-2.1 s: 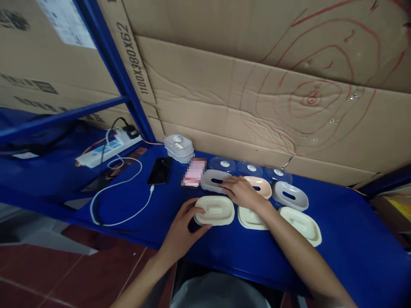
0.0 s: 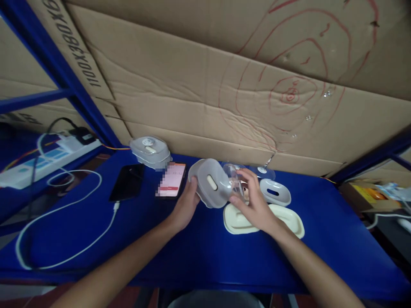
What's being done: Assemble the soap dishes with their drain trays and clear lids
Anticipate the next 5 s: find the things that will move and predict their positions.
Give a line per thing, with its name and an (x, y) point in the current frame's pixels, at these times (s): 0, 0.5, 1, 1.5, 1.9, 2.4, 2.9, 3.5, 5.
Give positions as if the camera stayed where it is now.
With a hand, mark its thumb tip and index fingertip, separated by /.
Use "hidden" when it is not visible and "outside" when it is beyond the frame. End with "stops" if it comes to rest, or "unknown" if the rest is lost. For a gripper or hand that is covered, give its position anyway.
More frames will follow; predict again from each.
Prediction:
grey drain tray: (211, 183) (212, 177) (214, 185) (216, 183) (211, 175) (207, 175) (211, 177) (203, 174) (203, 174)
peach drain tray: (244, 191) (244, 191) (244, 191) (244, 191) (240, 190) (236, 189) (231, 191) (223, 193) (239, 201)
clear lid with sticker: (234, 181) (223, 176) (223, 181) (221, 181) (213, 173) (208, 171) (211, 173) (204, 171) (204, 171)
left hand: (194, 174)/(205, 167) (213, 186)/(209, 167) (217, 193)/(210, 173) (213, 186)/(212, 172) (208, 177)/(202, 170) (201, 173)/(192, 162) (209, 186)/(213, 177) (223, 196)/(211, 171) (235, 220)/(227, 183)
right hand: (231, 196)/(237, 171) (217, 199)/(224, 164) (218, 197)/(224, 164) (214, 201)/(223, 165) (220, 201)/(217, 168) (242, 198)/(234, 191) unknown

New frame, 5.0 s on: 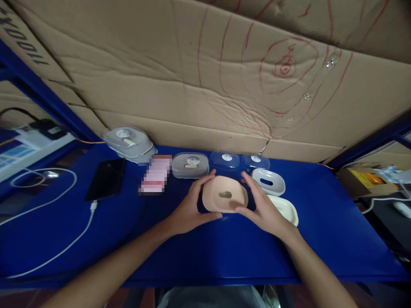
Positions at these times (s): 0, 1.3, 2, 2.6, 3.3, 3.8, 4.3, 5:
peach drain tray: (225, 195) (223, 197) (220, 191) (226, 208) (224, 206) (223, 202) (225, 188) (227, 160)
light grey drain tray: (268, 181) (268, 181) (268, 181) (268, 181) (268, 181) (268, 181) (268, 181) (260, 180)
clear lid with sticker: (225, 160) (225, 160) (225, 160) (231, 197) (226, 203) (225, 199) (226, 185) (228, 156)
left hand: (222, 215)/(213, 176) (215, 214)/(214, 184) (215, 214)/(216, 191) (213, 227)/(217, 182) (214, 227)/(220, 187) (214, 218)/(221, 186) (209, 201)/(219, 184) (213, 208)/(225, 197)
right hand: (236, 210)/(241, 175) (232, 191)/(227, 175) (220, 171)/(224, 154) (236, 215)/(232, 190) (231, 223)/(225, 199) (230, 219)/(224, 195) (232, 200)/(227, 179) (264, 188)/(260, 182)

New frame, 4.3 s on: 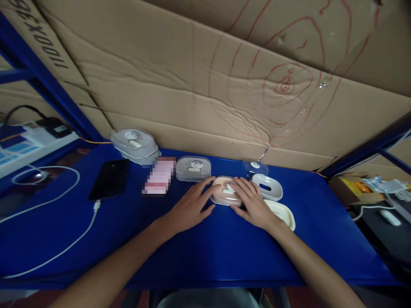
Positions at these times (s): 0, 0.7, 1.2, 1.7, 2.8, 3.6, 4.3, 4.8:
peach drain tray: (225, 192) (228, 164) stops
light grey drain tray: (267, 187) (260, 184) (265, 181) (242, 194) (232, 195) stops
clear lid with sticker: (227, 188) (229, 161) stops
left hand: (212, 204)/(222, 186) (215, 211)/(227, 199) (256, 245)/(263, 222) (226, 211)/(227, 184) (224, 209)/(228, 191) (224, 211)/(226, 197) (222, 211)/(225, 200) (223, 209)/(225, 196)
right hand: (233, 203)/(229, 182) (263, 193)/(259, 186) (263, 190)/(256, 183) (245, 206)/(237, 197) (239, 210)/(235, 199) (241, 212)/(234, 201) (240, 213)/(233, 203) (238, 212)/(229, 202)

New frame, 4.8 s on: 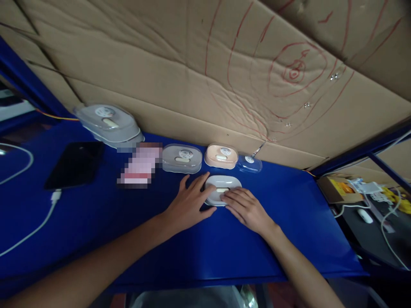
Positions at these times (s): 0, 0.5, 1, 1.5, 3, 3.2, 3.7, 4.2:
clear lid with sticker: (250, 163) (250, 163) (251, 175) (236, 185) (224, 190) (225, 188) (220, 184) (221, 185)
left hand: (212, 205)/(215, 191) (211, 203)/(215, 184) (213, 200)/(212, 177) (212, 205)/(215, 170) (217, 196)/(215, 173) (218, 196)/(215, 173) (209, 176)/(212, 169) (212, 182)/(212, 171)
right hand: (228, 208)/(219, 198) (246, 183)/(248, 169) (250, 184)/(255, 172) (242, 199)/(243, 180) (232, 204)/(233, 186) (235, 202)/(236, 185) (230, 203)/(231, 184) (233, 202)/(228, 185)

